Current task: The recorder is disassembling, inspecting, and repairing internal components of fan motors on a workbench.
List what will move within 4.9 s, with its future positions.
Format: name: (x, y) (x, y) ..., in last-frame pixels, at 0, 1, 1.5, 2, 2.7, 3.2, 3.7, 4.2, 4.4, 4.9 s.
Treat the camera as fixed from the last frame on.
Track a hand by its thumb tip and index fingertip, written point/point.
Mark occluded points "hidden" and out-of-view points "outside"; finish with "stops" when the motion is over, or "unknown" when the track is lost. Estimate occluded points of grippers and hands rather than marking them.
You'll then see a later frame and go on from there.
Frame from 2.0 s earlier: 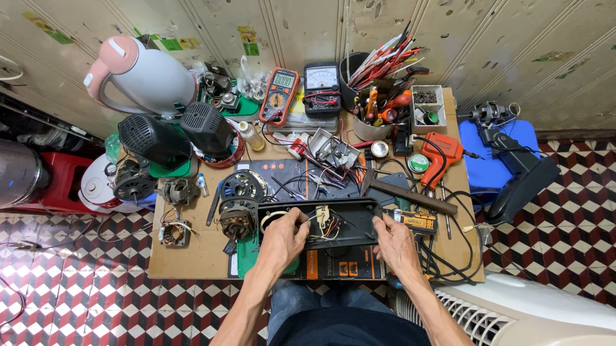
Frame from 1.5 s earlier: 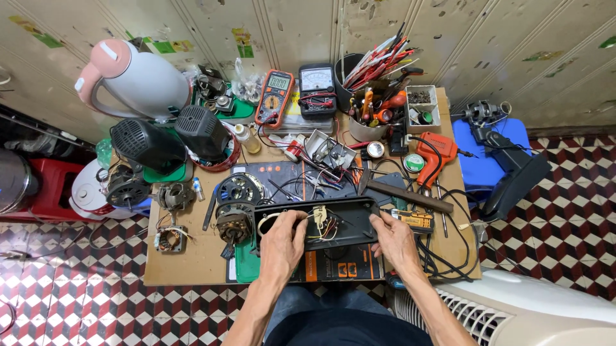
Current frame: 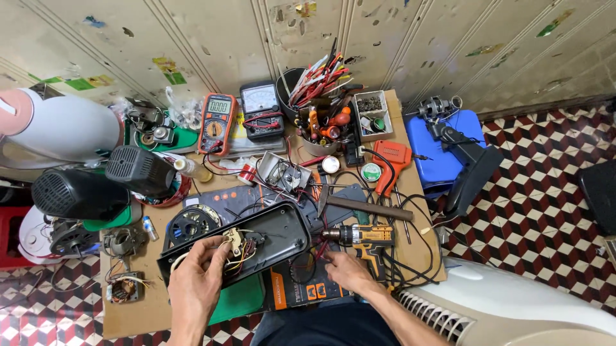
black plastic fan base housing: (245, 246) (270, 274) (270, 275) (271, 278) (279, 277) (282, 278) (284, 275) (278, 269) stops
orange-handled pliers: hidden hidden hidden hidden hidden (313, 186) (313, 189) (308, 172) (348, 161) (325, 284)
left hand: (225, 248)/(221, 242) (267, 281)/(264, 278) (271, 281)/(267, 280) (275, 289)/(272, 286) (279, 284)/(277, 278) (283, 287)/(281, 279) (282, 286)/(281, 279) (277, 273)/(276, 269) (274, 272)/(273, 269) (279, 274)/(274, 270)
right hand: (327, 268)/(324, 252) (359, 206)/(364, 202) (285, 220)/(283, 217) (281, 224)/(277, 221) (321, 197)/(323, 184) (318, 178)/(316, 170) (311, 174)/(318, 171) (314, 153)/(317, 151) (358, 139)/(357, 132) (315, 285)/(312, 293)

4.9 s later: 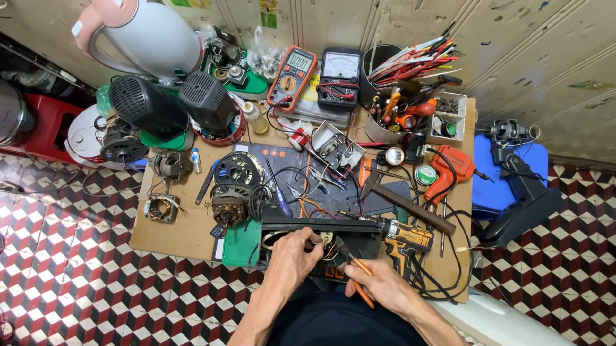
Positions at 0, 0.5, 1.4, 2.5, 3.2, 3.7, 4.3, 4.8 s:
black plastic fan base housing: (322, 240) (321, 240) (321, 241) (319, 225) (313, 230) stops
orange-handled pliers: (356, 269) (352, 265) (349, 256) (391, 232) (400, 243) (355, 266) stops
left hand: (320, 245)/(315, 240) (320, 247)/(313, 242) (319, 248)/(313, 243) (328, 247)/(319, 236) (312, 240)/(306, 235) (308, 242)/(304, 237) (313, 252)/(307, 244) (313, 253)/(308, 244)
right hand: (348, 267)/(341, 273) (343, 265)/(346, 279) (339, 260)/(351, 276) (369, 236)/(379, 241) (380, 247)/(381, 252) (342, 265)/(350, 294) (344, 264)/(357, 293) (343, 265)/(355, 289)

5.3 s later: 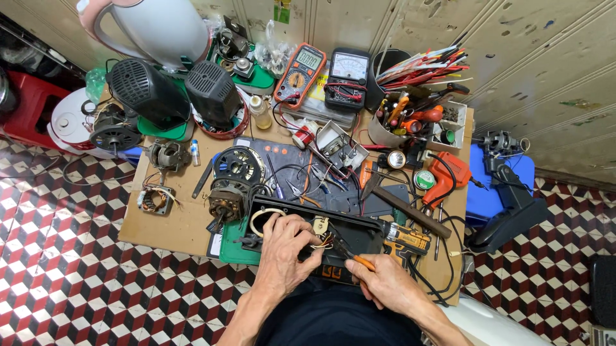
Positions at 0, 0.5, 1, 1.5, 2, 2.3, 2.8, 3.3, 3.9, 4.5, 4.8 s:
orange-handled pliers: (356, 259) (362, 265) (361, 267) (358, 266) (361, 260) (358, 269) (355, 265) (354, 262) (364, 275) stops
left hand: (320, 252)/(316, 244) (320, 252)/(318, 242) (321, 257)/(319, 247) (320, 257)/(318, 247) (321, 259)/(319, 250) (321, 255)/(317, 245) (320, 254)/(315, 242) (320, 252)/(315, 242) (317, 240)/(312, 232) (306, 232)/(302, 226) (306, 231)/(302, 225)
right hand: (349, 263)/(360, 285) (352, 265)/(351, 282) (349, 269)/(359, 292) (348, 266)/(357, 290) (351, 261)/(357, 281) (347, 271)/(360, 295) (345, 267)/(360, 292) (344, 264)/(357, 286) (356, 275)/(364, 298) (351, 274)/(361, 295) (351, 276)/(360, 295)

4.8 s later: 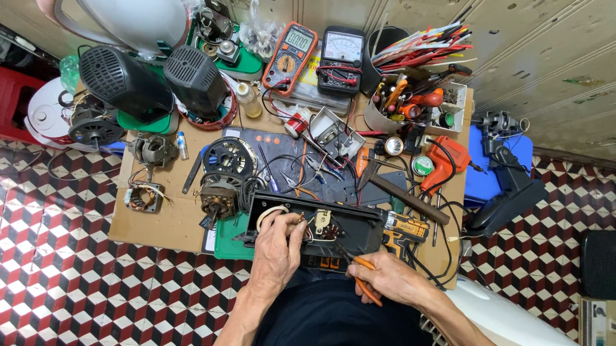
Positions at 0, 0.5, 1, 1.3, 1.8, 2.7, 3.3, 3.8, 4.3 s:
orange-handled pliers: (360, 265) (394, 238) (392, 219) (395, 218) (395, 214) (393, 217) stops
left hand: (302, 225)/(298, 219) (297, 222)/(291, 214) (287, 221)/(281, 215) (265, 223)/(262, 224) (221, 214)/(231, 211) (218, 203)/(231, 203) (234, 210)/(244, 198) (294, 232)/(280, 210) (280, 218)/(289, 220)
right hand: (350, 267)/(359, 285) (381, 243)/(373, 251) (370, 226)/(383, 228) (371, 224)/(383, 224) (372, 222)/(382, 224) (372, 223)/(378, 225) (373, 224)/(381, 226) stops

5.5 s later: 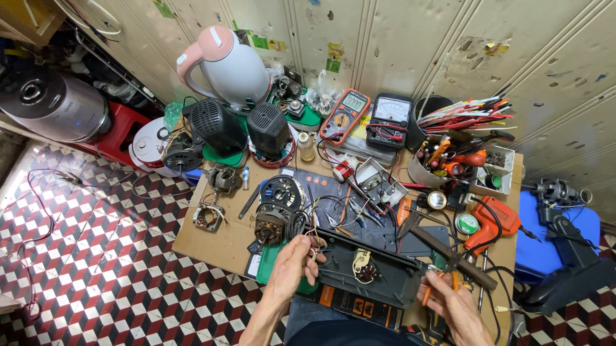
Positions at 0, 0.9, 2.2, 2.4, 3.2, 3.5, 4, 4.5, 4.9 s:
black plastic fan base housing: (364, 267) (356, 272) (365, 260) (361, 259) (332, 249) (346, 260) (340, 265) (339, 263) (321, 278)
orange-handled pliers: (445, 277) (378, 293) (418, 297) (422, 283) (391, 209) stops
left hand: (305, 239)/(322, 246) (328, 258)/(327, 256) (345, 275)/(341, 268) (353, 290)/(353, 268) (262, 256)/(268, 254) (247, 217)/(246, 225) (264, 212)/(257, 215) (269, 212)/(269, 220) (264, 213)/(261, 203)
right hand: (429, 274)/(430, 280) (374, 285)/(365, 302) (403, 291)/(402, 311) (410, 278)/(408, 289) (297, 282)/(305, 252) (314, 281)/(331, 260) (363, 302)/(370, 307) (336, 284)/(347, 275) (296, 247)/(325, 229)

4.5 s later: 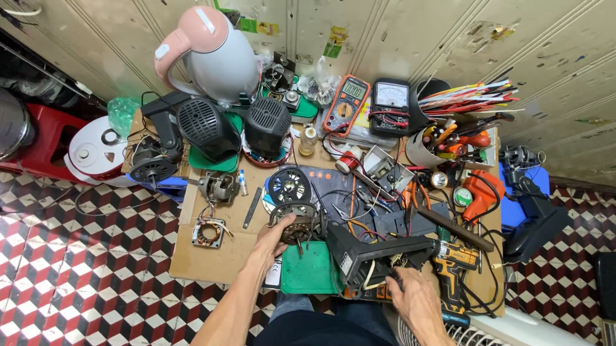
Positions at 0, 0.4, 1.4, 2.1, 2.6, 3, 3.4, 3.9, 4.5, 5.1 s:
black plastic fan base housing: (380, 258) (363, 275) (381, 291) (384, 293) (388, 287) (375, 282) (391, 275) (399, 272) (401, 250) (417, 254)
metal fan motor with black mounting plate: (296, 225) (303, 225) (309, 242) (308, 237) (304, 236) (311, 226) (316, 231) (324, 256) (314, 253) (315, 234)
left hand: (292, 217)/(287, 224) (301, 225)/(286, 211) (313, 252)/(284, 226) (313, 242)/(285, 220) (307, 240)/(287, 220) (313, 244)/(277, 207) (326, 247)/(280, 225) (322, 229)/(294, 242) (303, 228)/(281, 242) (292, 218)/(279, 236)
right hand: (389, 281)/(395, 269) (335, 251)/(356, 226) (345, 262)/(361, 240) (343, 260)/(358, 241) (344, 256)/(363, 229) (350, 250)/(350, 227) (352, 257)/(361, 229) (368, 288)/(354, 255) (358, 263)/(357, 248) (358, 244)/(347, 234)

